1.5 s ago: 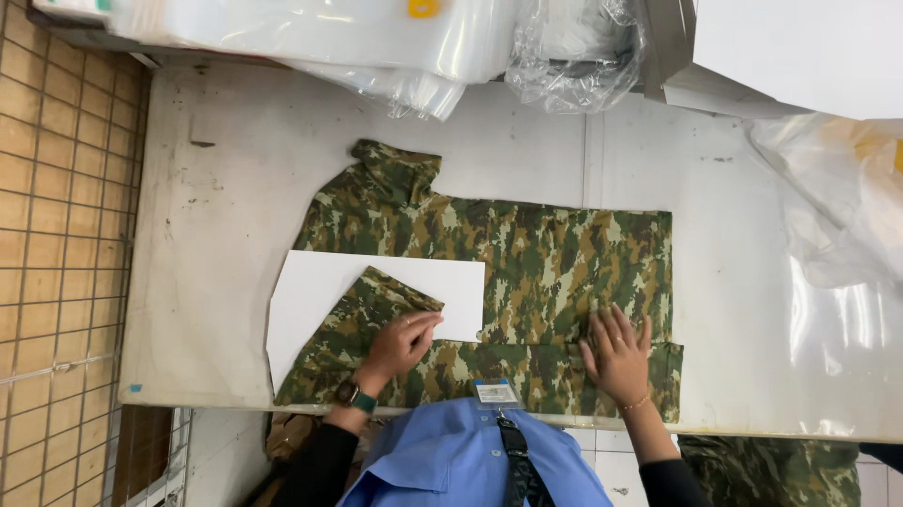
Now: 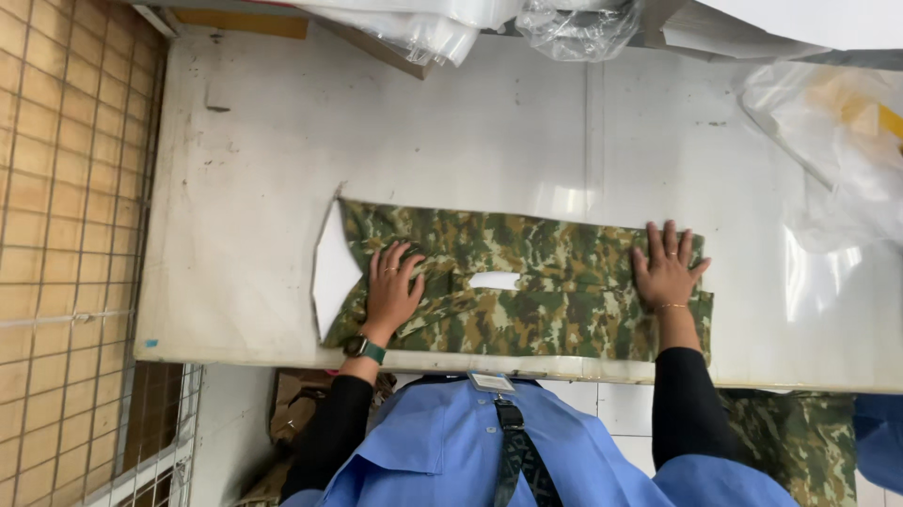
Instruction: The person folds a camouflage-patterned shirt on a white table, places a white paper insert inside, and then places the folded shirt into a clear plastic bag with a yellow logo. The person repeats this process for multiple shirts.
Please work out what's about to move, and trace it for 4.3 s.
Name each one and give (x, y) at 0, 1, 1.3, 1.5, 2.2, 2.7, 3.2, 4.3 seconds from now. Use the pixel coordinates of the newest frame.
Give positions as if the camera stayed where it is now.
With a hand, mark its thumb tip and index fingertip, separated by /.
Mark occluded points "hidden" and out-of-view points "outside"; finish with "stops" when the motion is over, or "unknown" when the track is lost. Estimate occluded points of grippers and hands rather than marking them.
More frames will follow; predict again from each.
camouflage shirt: (522, 282) (534, 274) (542, 271) (547, 275) (527, 268) (530, 270) (537, 276) (534, 269)
small clear plastic clip: hidden hidden hidden hidden hidden outside (388, 236) (367, 271)
left hand: (422, 282)/(423, 267) (385, 265)/(381, 256) (388, 261)/(375, 253) (389, 265)/(377, 261) (385, 276)/(387, 274) (384, 276)/(388, 278) (387, 280)/(387, 270) (390, 284)/(386, 273)
right hand: (636, 259)/(649, 236) (393, 289)/(398, 288) (395, 297)/(397, 293) (457, 161)/(452, 155) outside outside (403, 242)/(392, 241) (387, 287)/(381, 281)

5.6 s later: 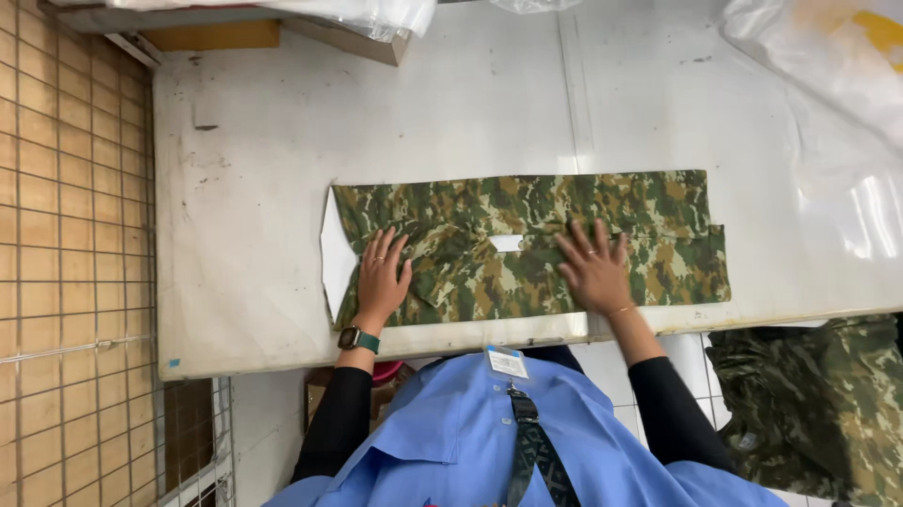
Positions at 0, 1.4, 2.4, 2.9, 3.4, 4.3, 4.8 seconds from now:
camouflage shirt: (529, 249) (538, 222) (541, 247) (547, 235) (525, 212) stops
white paper insert: (336, 256) (336, 256) (517, 151) (525, 140) (507, 118) stops
clear plastic bag with yellow logo: hidden (868, 48) (868, 48) (868, 48) (886, 47) (889, 52) (892, 23)
left hand: (411, 268)/(409, 244) (602, 274)/(597, 249) (472, 219)/(466, 237) (490, 180)/(475, 176) (567, 200)/(563, 166) stops
right hand: (559, 269)/(554, 241) (588, 181)/(576, 161) (613, 231)/(618, 246) (563, 186)/(562, 161) outside (860, 173)/(858, 171) (783, 90)/(761, 91)

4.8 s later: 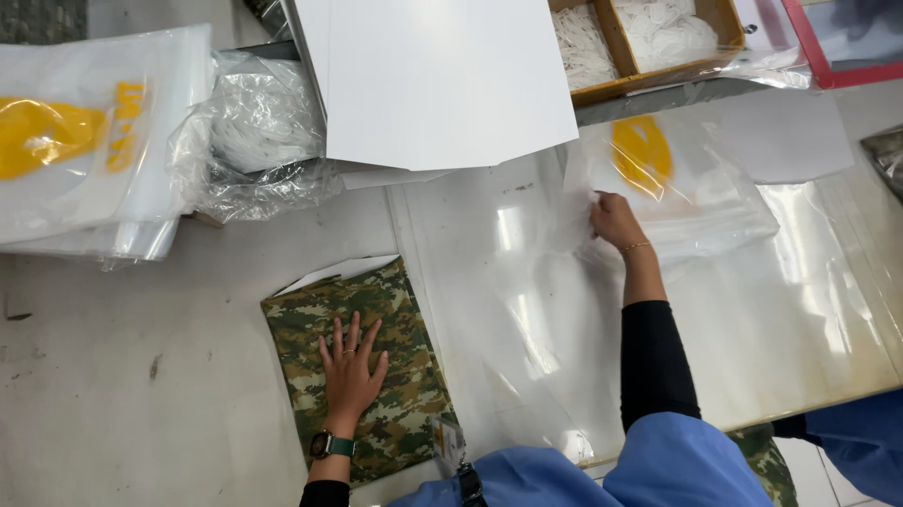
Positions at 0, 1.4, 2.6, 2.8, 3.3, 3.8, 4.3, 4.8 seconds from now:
camouflage shirt: (358, 373) (358, 373) (358, 373) (358, 373) (373, 359) (424, 323) (432, 381) (379, 373)
white paper insert: (339, 270) (339, 270) (339, 270) (339, 270) (312, 277) (411, 312) (523, 352) hidden
clear plastic bag with yellow logo: (656, 176) (300, 415) (219, 452) (232, 438) (188, 449) (97, 439) (110, 433) (125, 425)
left hand: (388, 361)/(380, 329) (258, 444)/(223, 458) (346, 427)/(351, 426) (322, 451)/(326, 450) outside/(275, 497) (211, 467)/(214, 440) (247, 421)/(256, 393) (259, 457)/(254, 443)
right hand: (601, 217)/(587, 213) (414, 384)/(428, 344) (368, 419)/(363, 388) (386, 405)/(369, 384) (346, 308)/(324, 267) (462, 296)/(485, 271) (514, 385)/(541, 389) (446, 399)/(444, 372)

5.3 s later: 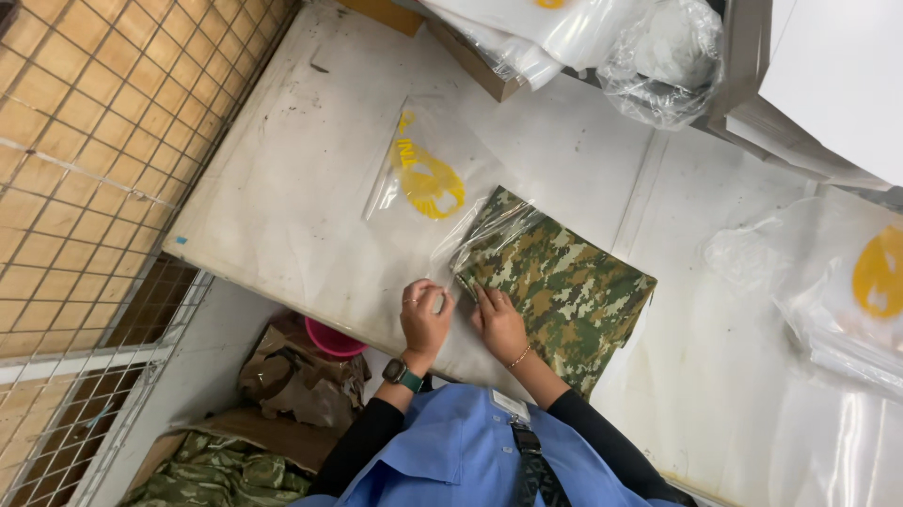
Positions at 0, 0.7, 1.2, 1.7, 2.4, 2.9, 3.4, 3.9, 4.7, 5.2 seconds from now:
camouflage shirt: (553, 289) (541, 282) (526, 308) (549, 261) (544, 296) (444, 279) (307, 157) (285, 71) (373, 184) hidden
clear plastic bag with yellow logo: (437, 190) (442, 192) (561, 202) (555, 259) (562, 288) (443, 268) (306, 146) (285, 60) (376, 183) hidden
left hand: (443, 299)/(444, 303) (459, 303)/(457, 310) (460, 294)/(455, 306) (455, 323)/(450, 331) (442, 149)/(465, 135) (484, 347)/(489, 316) (374, 233)/(376, 204) (349, 156)/(350, 128) (509, 387)/(530, 387) (562, 497)/outside
right hand: (482, 315)/(477, 294) (545, 212)/(545, 211) (592, 342)/(586, 327) (599, 372)/(589, 362) (704, 205)/(693, 188) (515, 301)/(517, 300) (463, 288)/(459, 274) (462, 285)/(459, 267) (634, 466)/(648, 456) outside

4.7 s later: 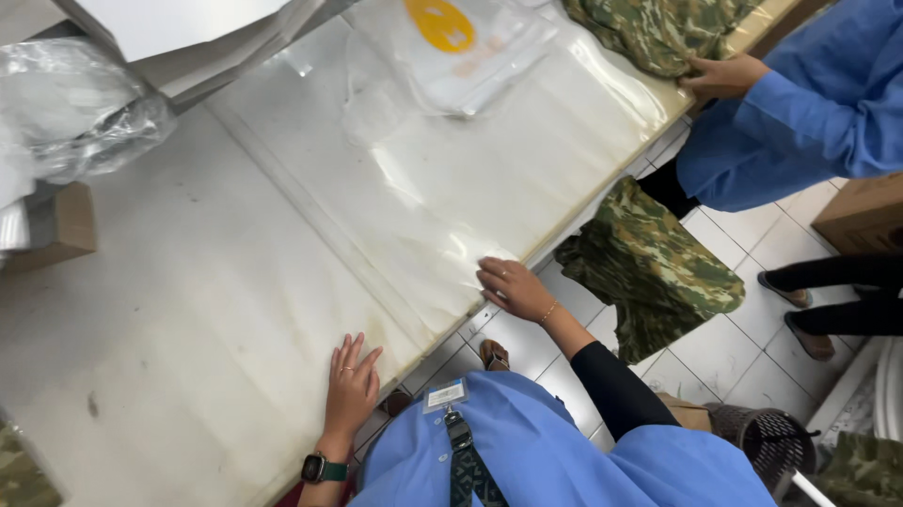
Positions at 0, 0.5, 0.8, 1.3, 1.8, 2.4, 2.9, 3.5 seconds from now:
camouflage shirt: (652, 268) (671, 263) (671, 258) (700, 257) (746, 258) (790, 279) outside hidden
camouflage shirt: hidden hidden hidden hidden hidden hidden (735, 262) (822, 281)
left hand: (373, 379)/(383, 358) (484, 374)/(498, 366) (554, 328)/(567, 326) (693, 232)/(671, 241) (630, 207)/(616, 211) (690, 246)/(656, 230) (701, 217)/(698, 225) (847, 191)/(807, 176)
right hand: (484, 300)/(481, 285) (607, 218)/(594, 207) (640, 218)/(638, 219) (690, 256)/(682, 244) (835, 301)/(827, 293) (880, 355)/(862, 342) outside (736, 331)/(734, 306)

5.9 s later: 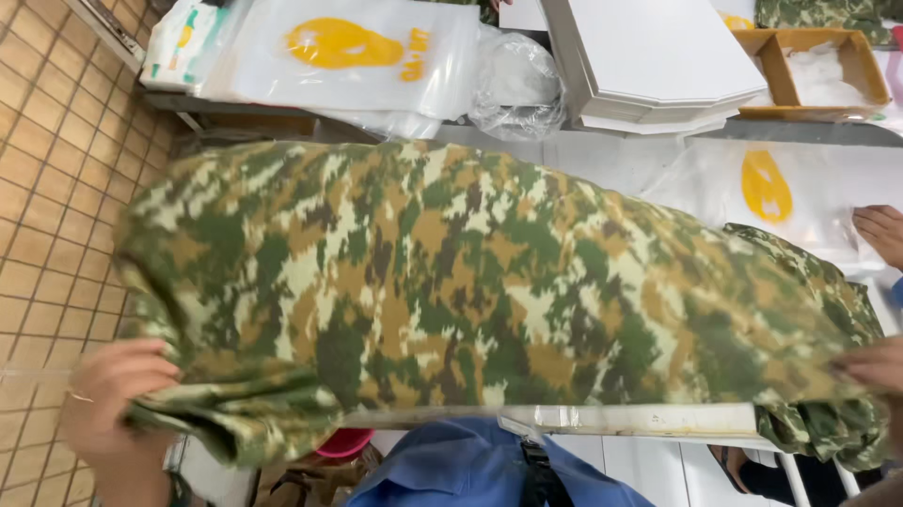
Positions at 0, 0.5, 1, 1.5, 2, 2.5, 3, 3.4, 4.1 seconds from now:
camouflage shirt: (451, 282) (485, 271) stops
camouflage shirt: (818, 303) (818, 303) (858, 346) outside outside outside outside outside outside
left hand: (177, 399)/(180, 393) (409, 332)/(400, 302) (478, 342)/(487, 327) (804, 337)/(848, 326) outside outside outside (661, 484)/(671, 487) (777, 418)/(800, 418)
right hand: (825, 395)/(797, 396) (548, 358)/(553, 329) (723, 363)/(726, 341) (827, 354)/(902, 342) outside outside unknown

